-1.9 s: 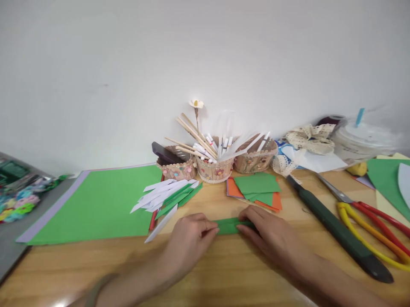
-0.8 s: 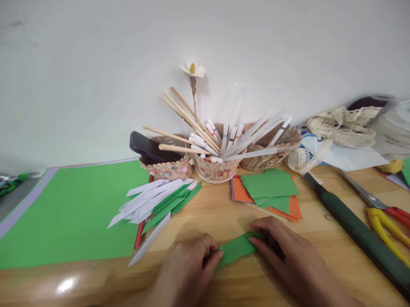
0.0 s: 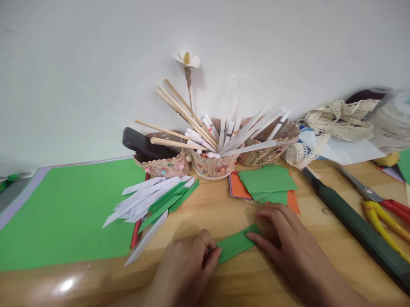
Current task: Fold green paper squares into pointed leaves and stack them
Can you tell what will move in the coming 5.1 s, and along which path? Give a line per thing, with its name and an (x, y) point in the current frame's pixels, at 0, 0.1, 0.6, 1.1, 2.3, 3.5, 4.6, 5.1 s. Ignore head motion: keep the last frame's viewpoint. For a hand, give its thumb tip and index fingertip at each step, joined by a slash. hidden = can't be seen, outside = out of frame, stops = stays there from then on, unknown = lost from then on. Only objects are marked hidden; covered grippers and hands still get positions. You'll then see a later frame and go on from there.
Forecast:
small green paper piece: (233, 245) (234, 245) (234, 244) (235, 243) (241, 240) (231, 244) (222, 235) (228, 228)
left hand: (211, 248)/(211, 257) (211, 247)/(210, 258) (211, 247)/(210, 261) (211, 246)/(210, 259) (227, 275)/(233, 252) (199, 281)/(211, 259) (209, 257)/(223, 231) (216, 263)/(229, 248)
right hand: (252, 228)/(255, 219) (251, 228)/(256, 223) (251, 228)/(254, 226) (252, 221)/(254, 226) (270, 262)/(243, 245) (288, 259)/(260, 240) (239, 258)/(235, 254) (249, 254)/(232, 251)

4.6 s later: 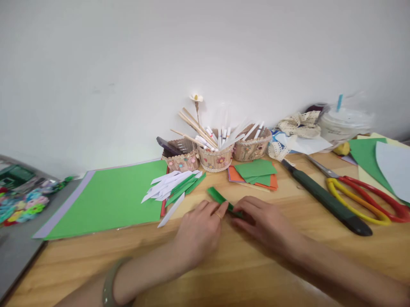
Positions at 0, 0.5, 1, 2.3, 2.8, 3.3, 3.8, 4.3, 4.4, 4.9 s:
small green paper piece: (224, 204) (228, 200) (228, 197) (228, 195) (227, 197) (231, 209) (232, 221) (237, 226) stops
left hand: (217, 219)/(225, 203) (222, 223)/(231, 214) (219, 223)/(221, 219) (222, 223)/(225, 221) (222, 223)/(224, 223) (213, 214)/(216, 209) (215, 206)/(216, 206) (217, 207)/(220, 207) stops
right hand: (237, 216)/(234, 214) (243, 212)/(232, 212) (234, 214)/(232, 220) (235, 209)/(236, 215) (234, 209)/(235, 215) (234, 225)/(223, 221) (230, 230)/(219, 219) (231, 203)/(230, 207) (231, 204)/(230, 208) (231, 210)/(224, 209)

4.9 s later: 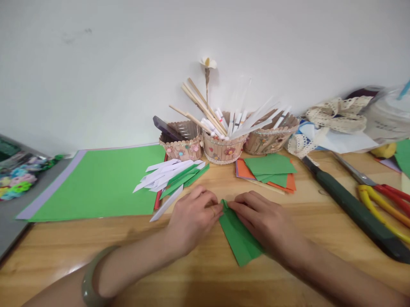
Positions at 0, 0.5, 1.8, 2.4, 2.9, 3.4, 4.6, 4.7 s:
small green paper piece: (240, 233) (239, 234) (241, 236) (235, 233) (229, 204) stops
left hand: (223, 208)/(224, 209) (223, 209)/(221, 211) (217, 214)/(228, 210) (196, 211)/(230, 208) (222, 229)/(223, 229) (222, 240)/(224, 228) (221, 230)/(225, 225) (221, 230)/(226, 222)
right hand: (237, 212)/(228, 208) (237, 214)/(228, 212) (247, 213)/(234, 211) (250, 236)/(253, 248) (242, 219)/(238, 224) (237, 212)/(239, 219) (239, 211)/(236, 214) (242, 210)/(234, 214)

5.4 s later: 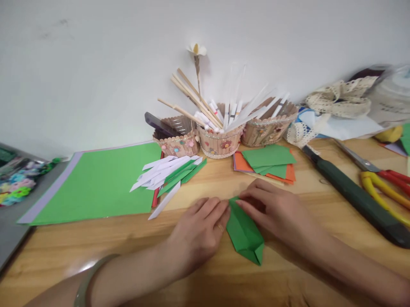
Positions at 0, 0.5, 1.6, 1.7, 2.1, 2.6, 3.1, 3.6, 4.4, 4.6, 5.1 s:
small green paper piece: (244, 231) (245, 232) (244, 233) (244, 234) (244, 234) (244, 235) (245, 234) (245, 234) (234, 201) stops
left hand: (225, 219)/(230, 210) (223, 225)/(230, 211) (225, 221)/(231, 210) (225, 221)/(231, 210) (224, 222)/(230, 212) (226, 222)/(232, 211) (226, 222)/(232, 211) (223, 221)/(230, 211) (222, 211)/(222, 212) (223, 213)/(223, 214) (218, 209)/(220, 217)
right hand: (241, 201)/(242, 205) (240, 202)/(238, 203) (245, 213)/(234, 206) (246, 213)/(236, 207) (248, 215)/(236, 214) (246, 217)/(237, 215) (255, 205)/(240, 203) (260, 220)/(242, 214) (259, 206)/(253, 204) (256, 204)/(252, 200) (252, 203)/(250, 204)

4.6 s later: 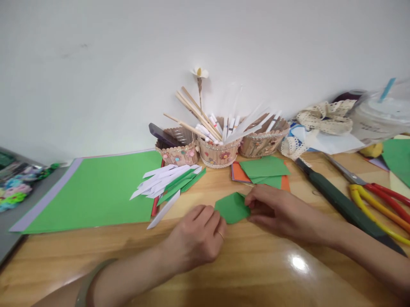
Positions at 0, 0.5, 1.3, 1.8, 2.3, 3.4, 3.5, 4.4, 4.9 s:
left hand: (222, 222)/(221, 223) (216, 218)/(218, 227) (216, 212)/(217, 218) (217, 216)/(216, 215) (218, 217)/(218, 219) (214, 215)/(215, 222) (214, 215)/(215, 221) (219, 213)/(234, 217) (213, 222)/(225, 219)
right hand: (253, 214)/(249, 210) (249, 212)/(247, 214) (245, 210)/(247, 217) (246, 208)/(248, 216) (246, 209)/(249, 217) (246, 204)/(248, 215) (245, 205)/(249, 214) (253, 220)/(241, 219) (261, 227)/(244, 219)

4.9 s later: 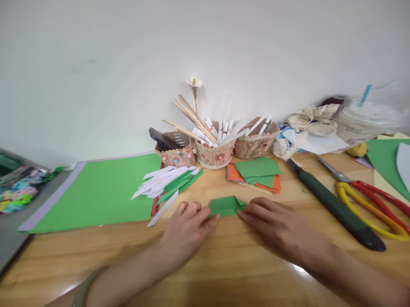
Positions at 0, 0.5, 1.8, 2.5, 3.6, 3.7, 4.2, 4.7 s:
small green paper piece: (225, 206) (226, 207) (222, 215) (223, 214) (220, 210) stops
left hand: (209, 220)/(220, 216) (205, 221)/(217, 219) (208, 213)/(211, 214) (209, 223)/(211, 224) (208, 214)/(207, 220) (207, 214)/(206, 220) (207, 215)/(213, 211) (208, 227)/(218, 217)
right hand: (253, 222)/(238, 216) (257, 221)/(242, 217) (242, 215)/(231, 211) (238, 214)/(232, 211) (236, 205)/(238, 213) (236, 205)/(237, 213) (234, 215)/(222, 209) (238, 222)/(222, 214)

